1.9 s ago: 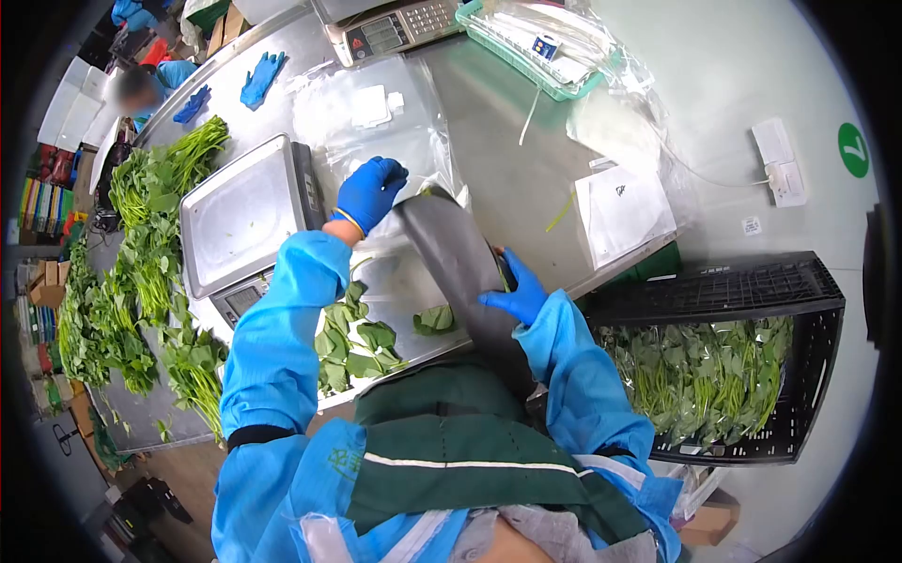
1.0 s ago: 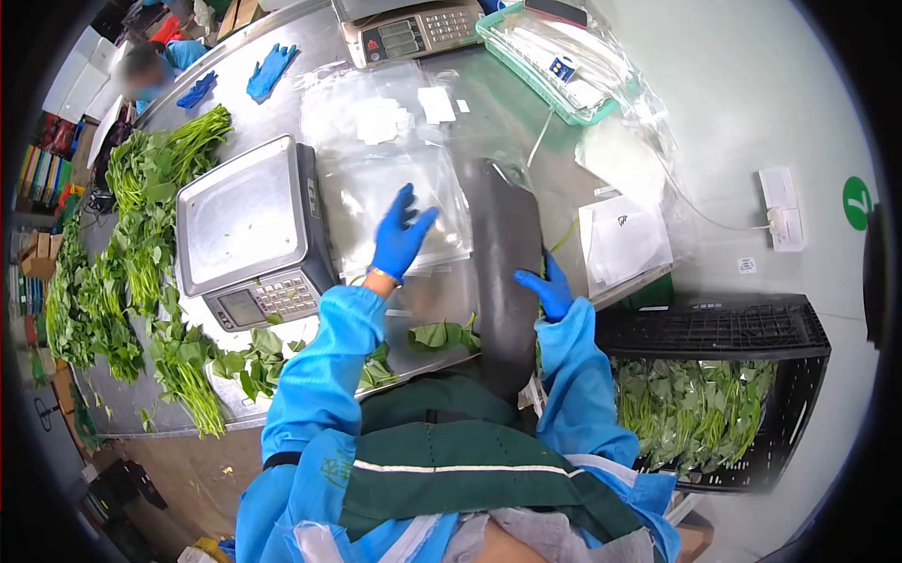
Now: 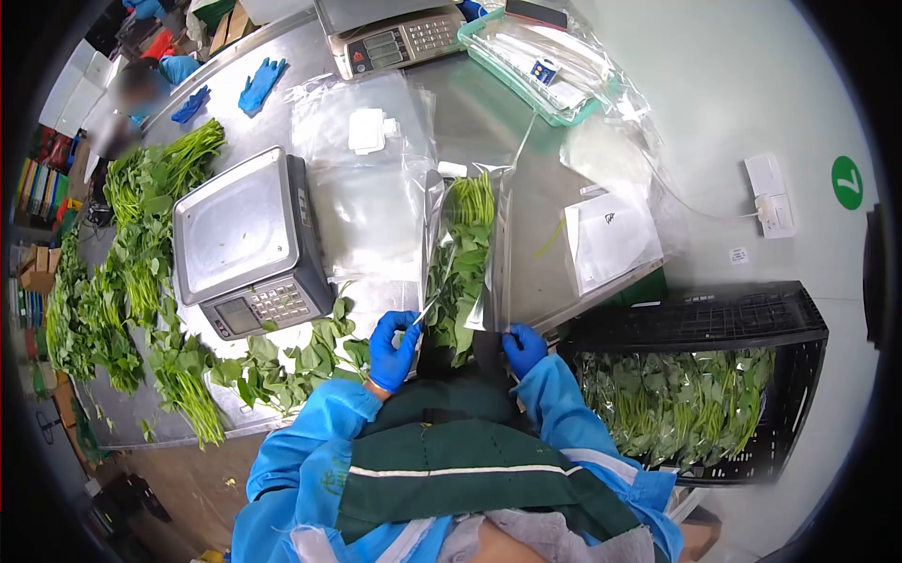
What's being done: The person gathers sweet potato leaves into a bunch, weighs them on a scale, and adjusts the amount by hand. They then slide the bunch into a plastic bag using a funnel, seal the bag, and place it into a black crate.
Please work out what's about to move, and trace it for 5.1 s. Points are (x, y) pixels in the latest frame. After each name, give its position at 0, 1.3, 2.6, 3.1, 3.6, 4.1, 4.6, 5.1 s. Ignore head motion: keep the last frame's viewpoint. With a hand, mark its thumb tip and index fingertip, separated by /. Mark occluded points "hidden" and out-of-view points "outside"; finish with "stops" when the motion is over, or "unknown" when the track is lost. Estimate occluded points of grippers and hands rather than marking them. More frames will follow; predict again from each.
black plastic funnel sheet: (472, 352) (693, 188) (495, 136) stops
clear plastic bag of sweet potato leaves: (465, 260) (457, 319) (472, 329) (477, 338) (479, 337) (477, 355) (473, 360) (467, 347)
left hand: (415, 321)/(413, 315) (451, 355)/(418, 238) (421, 392)/(423, 381) (433, 415)/(439, 412) (434, 426)/(437, 422) (437, 417)/(443, 414) (423, 417)/(429, 415) (407, 421)/(401, 405)

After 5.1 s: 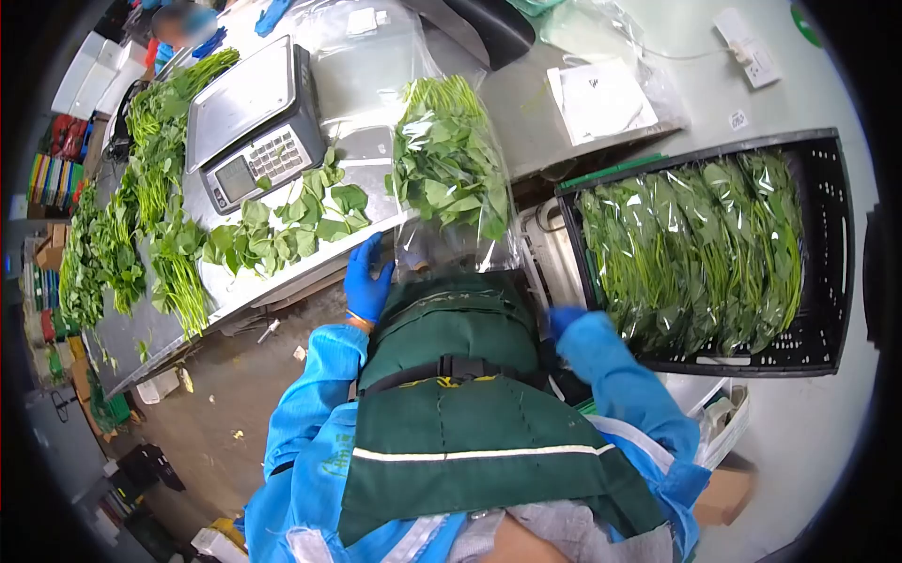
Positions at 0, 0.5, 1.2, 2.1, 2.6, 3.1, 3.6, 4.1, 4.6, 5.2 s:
clear plastic bag of sweet potato leaves: (451, 169) (448, 163) (429, 162) (363, 88) (415, 106) (436, 96) (466, 76) (534, 45) (744, 161) (781, 288)
left hand: (388, 262)/(381, 238) (387, 246)/(394, 232) (370, 220)/(354, 209) (272, 124)/(302, 90) (353, 141)/(381, 127) (398, 133)/(413, 113) (450, 139)/(455, 109) (524, 99)/(529, 87) (689, 244)/(705, 212) (765, 221)/(769, 242)
right hand: (547, 323)/(547, 314) (518, 223)/(515, 214) (508, 207)/(520, 186) outside (492, 76)/(500, 68) (475, 144)/(482, 126) (506, 137)/(512, 112) (572, 145)/(636, 111) (707, 271)/(762, 275) (771, 366)/(811, 352)

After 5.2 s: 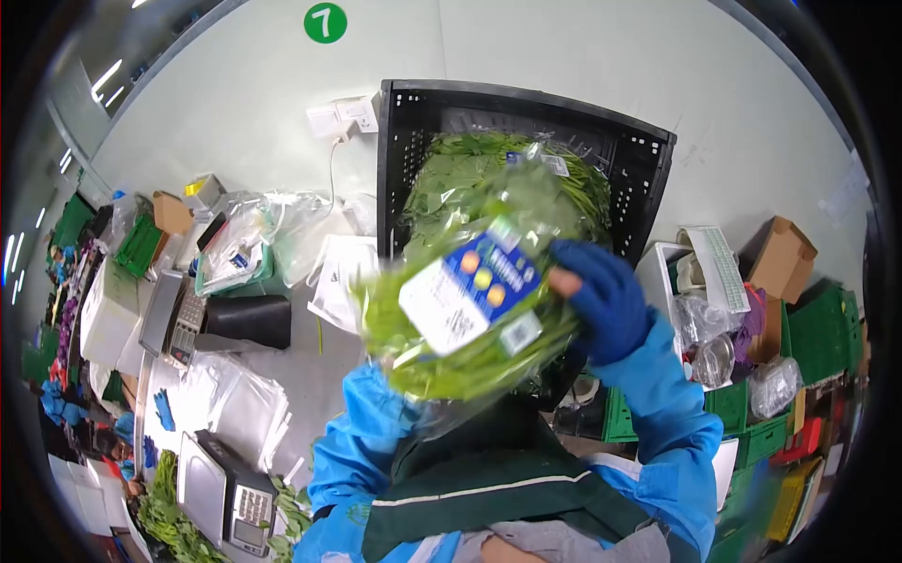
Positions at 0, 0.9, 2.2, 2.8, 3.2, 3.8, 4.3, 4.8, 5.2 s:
clear plastic bag of sweet potato leaves: (472, 289) (418, 375) hidden hidden hidden hidden hidden hidden hidden
bunch of sweet potato leaves: outside outside outside (171, 507) (190, 476) stops
large bunch of sweet potato leaves: (206, 560) (206, 560) (206, 560) (206, 560) outside outside outside stops
left hand: (408, 279)/(445, 264) (365, 473)/(367, 459) outside outside outside outside outside outside outside
right hand: (572, 309)/(562, 264) (393, 337)/(383, 326) outside (183, 531)/(188, 526) (202, 540)/(190, 527) outside/(209, 562) outside outside outside

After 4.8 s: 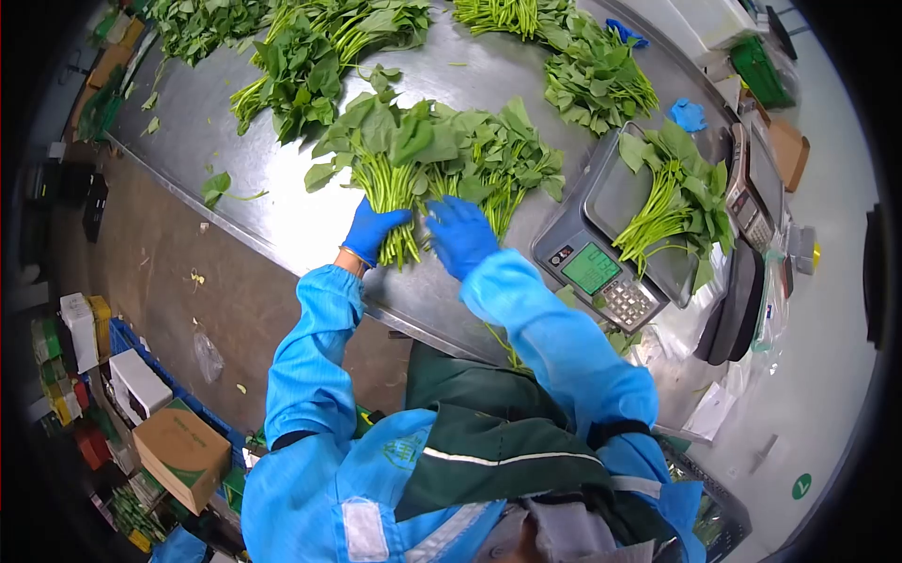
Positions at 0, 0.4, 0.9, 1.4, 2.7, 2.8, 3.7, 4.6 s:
large bunch of sweet potato leaves: (486, 166) (482, 162) (522, 186) stops
left hand: (404, 212)/(401, 193) (313, 209)/(320, 195) (487, 259)/(485, 232) (657, 205)/(643, 164) (622, 260)/(625, 242) (627, 270)/(632, 253) (617, 297)/(619, 279) (417, 262)/(378, 240)
right hand: (442, 241)/(435, 210) (432, 237)/(428, 207) (484, 287)/(506, 232) (659, 240)/(676, 229) (677, 254)/(687, 249) (667, 247)/(682, 240) (668, 295)/(660, 284) (575, 332)/(577, 320)

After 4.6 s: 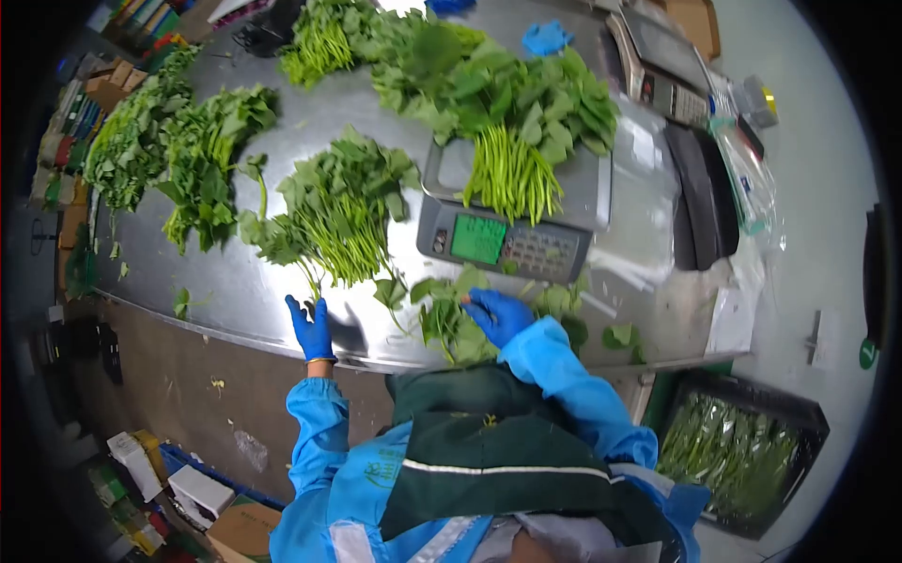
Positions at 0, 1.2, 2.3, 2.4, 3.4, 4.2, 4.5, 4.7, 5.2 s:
black plastic funnel sheet: (700, 197) (704, 197) (687, 258) stops
bunch of sweet potato leaves: (514, 134) (514, 134) (517, 128) (513, 129) (531, 122) (539, 116) (526, 122) (527, 120) (540, 122)
small sprig of sweet potato leaves: hidden hidden hidden hidden (567, 119) (594, 116) (610, 74) (611, 90) (425, 129)
left hand: (322, 301)/(290, 296) (443, 339)/(436, 324) (504, 159)/(460, 108) (503, 158)/(459, 111) (554, 167)/(483, 111) (547, 174)/(497, 124) (545, 173)/(498, 125) (530, 161)/(481, 119) (460, 205)/(456, 184)
right hand: (468, 308)/(471, 295) (708, 232)/(731, 224) (537, 167)/(548, 151) (528, 164)/(537, 148) (551, 194)/(551, 187) (581, 194)/(573, 178) (604, 204)/(601, 179) (601, 212)/(601, 186) (574, 232)/(580, 217)

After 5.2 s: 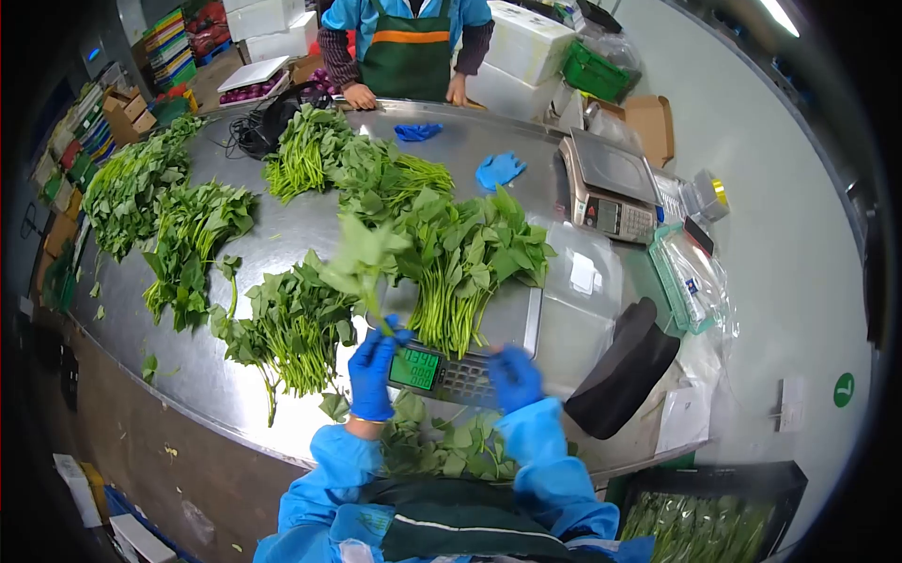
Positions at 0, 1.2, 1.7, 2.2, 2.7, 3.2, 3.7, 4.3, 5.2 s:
black plastic funnel sheet: (623, 370) (623, 370) (623, 370) (623, 370) (623, 370) (623, 370) (623, 370) (608, 399) (629, 400)
bunch of sweet potato leaves: (462, 270) (461, 269) (508, 277) (666, 385) (600, 388) (594, 389) (606, 396) (604, 391) (631, 396)
left hand: (387, 343)/(387, 324) (436, 272)/(428, 262) (495, 311)/(499, 298) (619, 408)/(623, 395) (579, 403)/(570, 378) (573, 390)/(573, 367) (560, 404)/(565, 384) (590, 384)/(578, 375) (601, 430)/(626, 398)
right hand: (493, 366)/(499, 352) (493, 291)/(502, 285) (495, 321)/(503, 297) (615, 409)/(639, 396) (592, 430)/(606, 412) (589, 434)/(597, 423) (620, 440)/(625, 426) (630, 415)/(627, 407) (599, 425)/(599, 415)

